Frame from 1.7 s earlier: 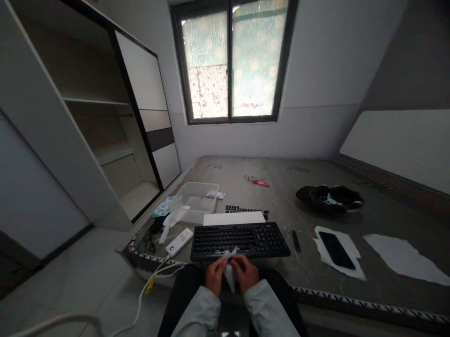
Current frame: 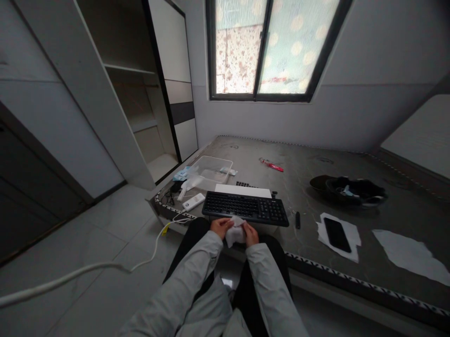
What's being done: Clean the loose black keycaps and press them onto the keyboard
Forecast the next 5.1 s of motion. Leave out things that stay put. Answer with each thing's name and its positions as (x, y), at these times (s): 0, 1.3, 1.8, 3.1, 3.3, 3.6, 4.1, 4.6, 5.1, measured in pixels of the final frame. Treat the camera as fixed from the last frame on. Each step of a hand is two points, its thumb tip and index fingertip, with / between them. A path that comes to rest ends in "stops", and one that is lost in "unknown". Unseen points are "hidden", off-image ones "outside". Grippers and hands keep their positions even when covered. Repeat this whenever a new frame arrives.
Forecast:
right hand: (244, 222)/(239, 223) (238, 227)/(237, 224) (238, 226)/(236, 223) (237, 228)/(235, 222) (237, 227)/(236, 222) (238, 226)/(237, 222) (235, 228)/(236, 222) (241, 224)/(239, 221) (236, 228)/(237, 223)

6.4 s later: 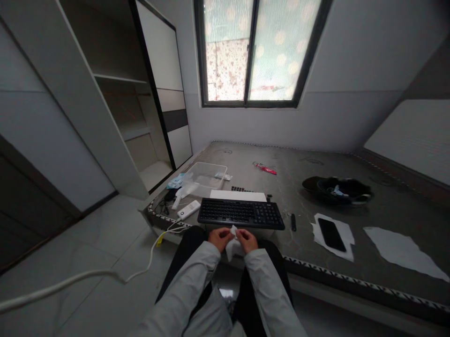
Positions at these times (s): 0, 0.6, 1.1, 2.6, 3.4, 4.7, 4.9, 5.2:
left hand: (233, 235)/(233, 232) (233, 234)/(231, 233) (231, 234)/(231, 233) (232, 231)/(230, 229) (231, 232)/(230, 229) (228, 227)/(229, 226) stops

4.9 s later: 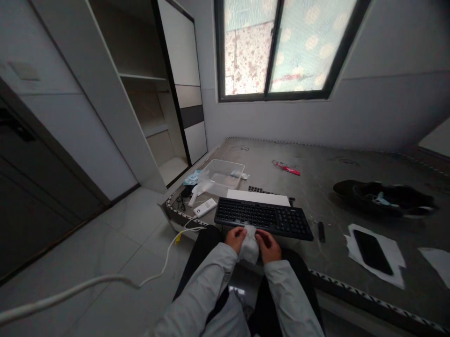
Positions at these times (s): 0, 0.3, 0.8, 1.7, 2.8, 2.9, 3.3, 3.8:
white cleaning wipe: (249, 244) (248, 245) (245, 245) (237, 233) (235, 230) stops
black keycap: hidden (256, 231) (254, 229) (240, 201) (238, 202) (237, 201) hidden hidden
left hand: (246, 231)/(248, 231) (245, 231)/(247, 232) (241, 229)/(244, 231) (233, 221)/(236, 223) (230, 219)/(233, 221) stops
right hand: (257, 235)/(257, 231) (256, 234)/(257, 229) (253, 233)/(256, 228) (240, 203)/(241, 201) (238, 202)/(238, 202) (238, 203)/(237, 202) (236, 205)/(235, 200) (246, 205)/(244, 199)

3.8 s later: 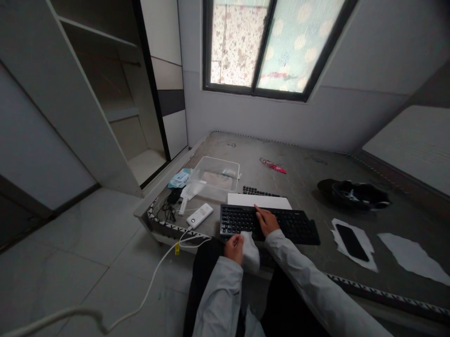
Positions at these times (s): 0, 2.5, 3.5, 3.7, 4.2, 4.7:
white cleaning wipe: (250, 251) (260, 238) (266, 261) (266, 261) (269, 254) (279, 253)
black keycap: hidden (259, 181) (276, 250) (274, 254) (278, 250) (280, 248)
left hand: (242, 236)/(244, 237) (258, 233)/(256, 236) (267, 246)/(262, 242) (267, 247)/(263, 244) (267, 242)/(264, 241) (269, 244)/(272, 244)
right hand: (257, 214)/(253, 206) (261, 181)/(261, 181) (282, 252)/(278, 249) (280, 257)/(274, 255) (285, 252)/(279, 249) (286, 250)/(282, 247)

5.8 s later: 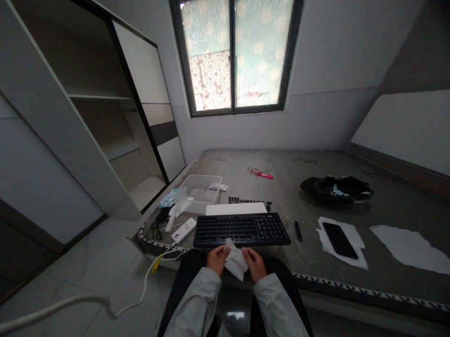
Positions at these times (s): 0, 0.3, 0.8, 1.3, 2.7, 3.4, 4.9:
left hand: (231, 249)/(231, 246) (236, 254)/(234, 252) (233, 251)/(235, 249) (235, 254)/(234, 251) (236, 259)/(237, 252) (236, 257)/(236, 253) (234, 251)/(234, 251)
right hand: (243, 250)/(239, 251) (245, 249)/(238, 253) (239, 257)/(237, 252) (236, 260)/(235, 255) (237, 258)/(238, 252) stops

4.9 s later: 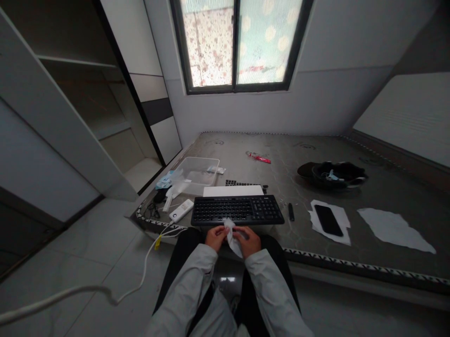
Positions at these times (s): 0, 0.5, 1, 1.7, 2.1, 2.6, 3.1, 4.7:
white cleaning wipe: (232, 236) (231, 237) (232, 236) (212, 228) (208, 226) (206, 226) (204, 226) (215, 230)
black keycap: hidden hidden hidden (228, 216) (210, 200) (211, 200) hidden hidden
left hand: (230, 229)/(230, 229) (229, 229)/(229, 230) (232, 233)/(233, 230) (210, 222)/(212, 222) (204, 220)/(208, 220) (202, 221)/(206, 221) (201, 220)/(205, 220) (199, 218)/(214, 222)
right hand: (235, 233)/(234, 228) (234, 234)/(234, 229) (236, 232)/(236, 229) (228, 217)/(230, 214) (210, 201)/(212, 199) (211, 201)/(212, 200) (211, 201)/(211, 201) (220, 226)/(221, 227)

